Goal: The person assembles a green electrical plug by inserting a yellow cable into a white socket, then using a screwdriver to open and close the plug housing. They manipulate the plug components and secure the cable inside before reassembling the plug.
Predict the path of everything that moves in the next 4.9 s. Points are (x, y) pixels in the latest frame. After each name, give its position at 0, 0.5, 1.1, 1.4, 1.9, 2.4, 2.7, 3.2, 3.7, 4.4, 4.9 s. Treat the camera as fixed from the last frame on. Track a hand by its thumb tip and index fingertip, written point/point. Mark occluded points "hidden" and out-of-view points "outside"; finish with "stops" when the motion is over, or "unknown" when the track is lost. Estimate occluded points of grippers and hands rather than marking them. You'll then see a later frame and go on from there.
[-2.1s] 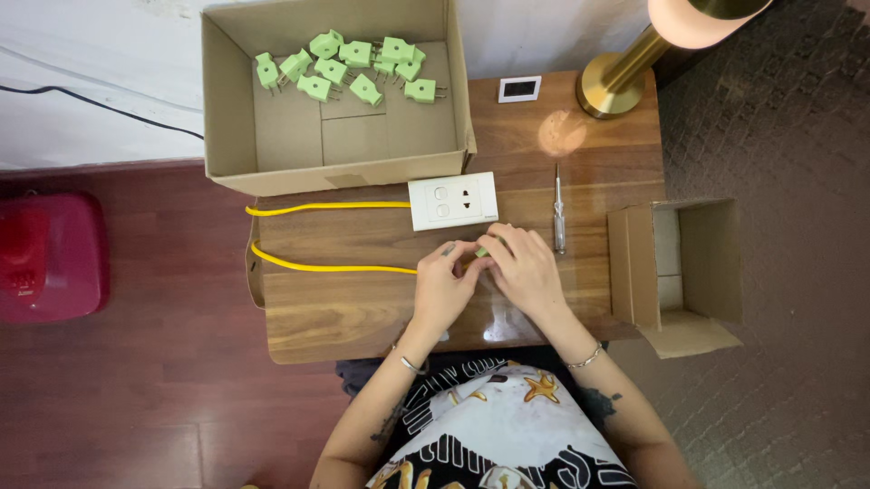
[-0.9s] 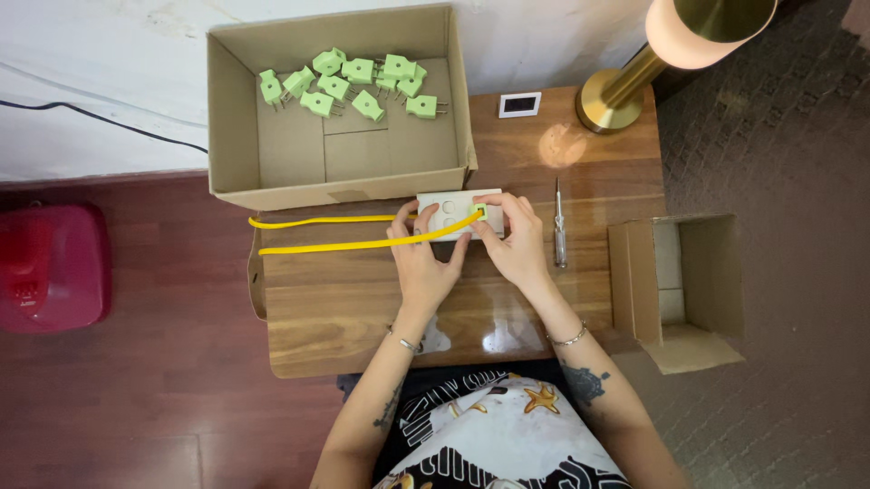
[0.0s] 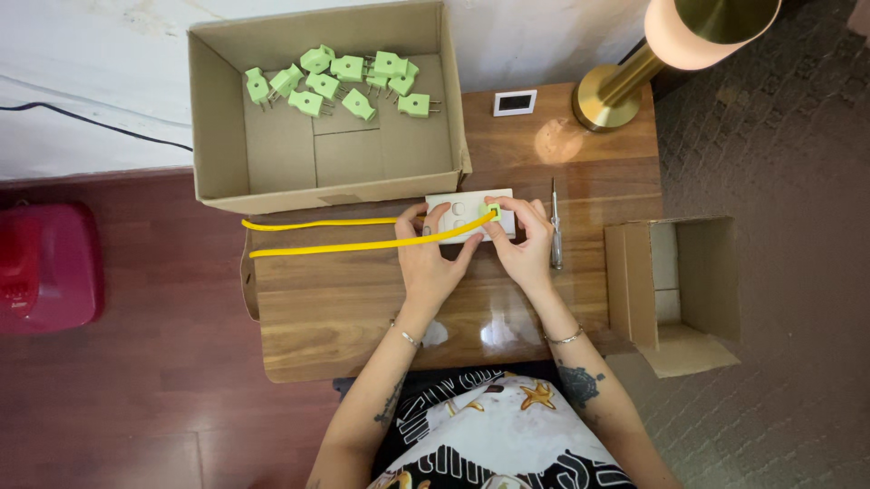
left hand: (478, 238)/(445, 206) (478, 238)/(447, 209) (476, 234)/(458, 209) (477, 232)/(455, 210) (455, 224)/(453, 210) (452, 223)/(454, 211) (467, 230)/(454, 210) (479, 241)/(456, 209) stops

